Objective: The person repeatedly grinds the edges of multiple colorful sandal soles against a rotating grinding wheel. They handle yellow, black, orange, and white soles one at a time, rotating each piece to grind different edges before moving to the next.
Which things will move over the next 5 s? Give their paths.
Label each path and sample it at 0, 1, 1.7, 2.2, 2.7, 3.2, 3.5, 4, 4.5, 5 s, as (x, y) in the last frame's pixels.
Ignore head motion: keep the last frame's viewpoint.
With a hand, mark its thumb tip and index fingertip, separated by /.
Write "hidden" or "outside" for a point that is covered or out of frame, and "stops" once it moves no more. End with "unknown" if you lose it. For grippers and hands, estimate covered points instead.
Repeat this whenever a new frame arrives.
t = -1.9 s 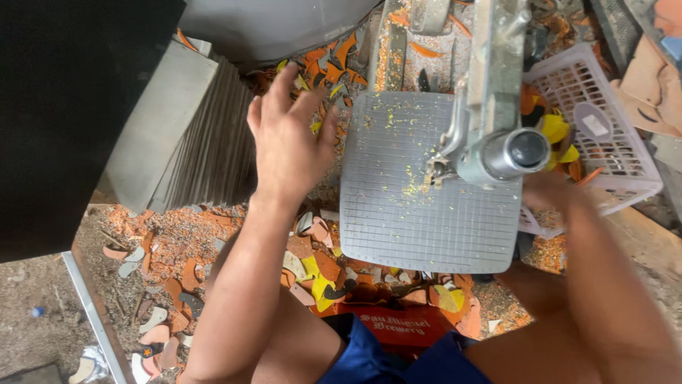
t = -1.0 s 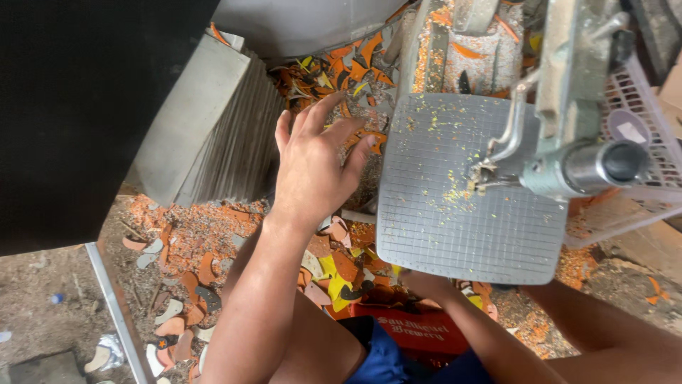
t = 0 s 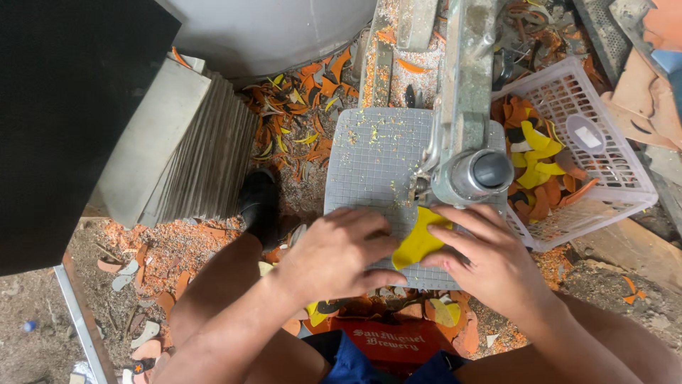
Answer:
yellow sole piece: (420, 239) (414, 224) (418, 218) (420, 217) (423, 212) (425, 207) (425, 205) (421, 202) (420, 195) (416, 176)
left hand: (397, 280)/(389, 247) (398, 257)/(384, 242) (402, 248)/(388, 239) (408, 246)/(392, 237) (419, 238)/(404, 229) (424, 230)/(406, 228) (429, 230)/(411, 216) (377, 206)/(404, 178) (380, 206)/(404, 174) (377, 207)/(399, 174)
right hand: (440, 260)/(432, 229) (433, 241)/(431, 218) (431, 232)/(433, 212) (433, 227)/(435, 206) (442, 215)/(442, 203) (441, 204)/(447, 192) (440, 199)/(448, 185) (409, 230)/(436, 228) (414, 223)/(442, 212) (421, 217)/(444, 208)

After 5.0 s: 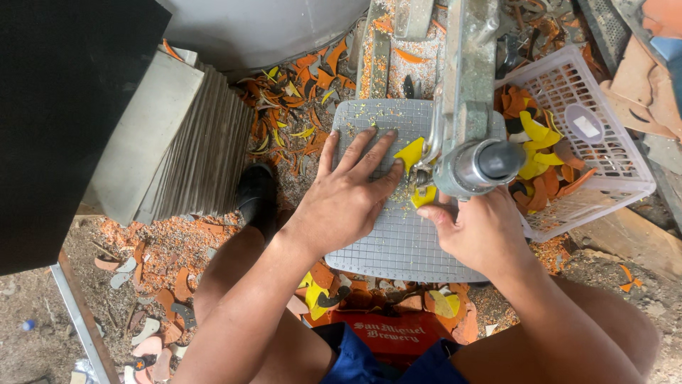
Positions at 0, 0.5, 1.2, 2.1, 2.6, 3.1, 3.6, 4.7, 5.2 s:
yellow sole piece: (417, 171) (411, 156) (409, 149) (421, 135) hidden hidden hidden hidden hidden
orange sole piece: (322, 274) (322, 274) (322, 274) (322, 274) (322, 274) (322, 274) (329, 281) (428, 219) (429, 216)
left hand: (377, 202)/(399, 169) (376, 199)/(395, 166) (376, 196)/(394, 165) (389, 164)/(396, 154) (303, 137)/(288, 111) (301, 149)/(288, 132) (303, 156)/(292, 137) (410, 257)/(398, 233) (409, 252)/(400, 226)
right hand: (422, 212)/(445, 202) (428, 201)/(438, 181) (436, 194)/(444, 186) (470, 163)/(482, 154) (500, 209)/(511, 204) (327, 285)/(344, 267) (342, 280)/(343, 273) (451, 240)/(442, 219) (448, 236)/(444, 220)

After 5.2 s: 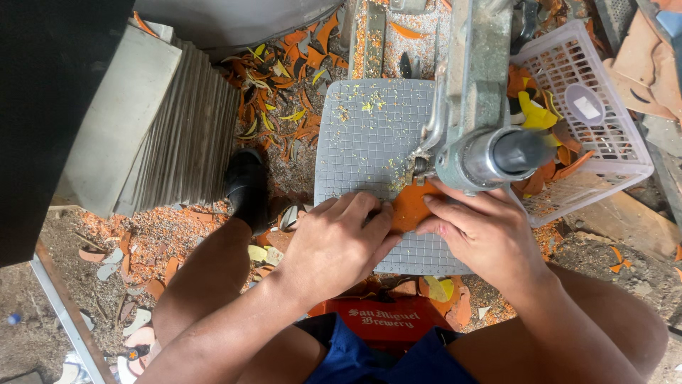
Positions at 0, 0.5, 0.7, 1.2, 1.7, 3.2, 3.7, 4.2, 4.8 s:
orange sole piece: (412, 207) (404, 206) (405, 204) (408, 197) (406, 195) (404, 192) (397, 199) (400, 176) (401, 169)
left hand: (395, 242)/(385, 216) (398, 240)/(386, 221) (397, 237)/(385, 217) (400, 231)/(386, 211) (404, 227)/(388, 207) (421, 213)/(392, 201) (388, 222)/(396, 179) (387, 209)/(392, 173) (386, 205)/(391, 167)
right hand: (436, 224)/(432, 207) (440, 211)/(432, 197) (437, 211)/(430, 199) (433, 203)/(430, 186) (440, 197)/(434, 188) (439, 176)/(441, 159) (402, 223)/(436, 198) (408, 213)/(438, 194) (408, 210)/(438, 192)

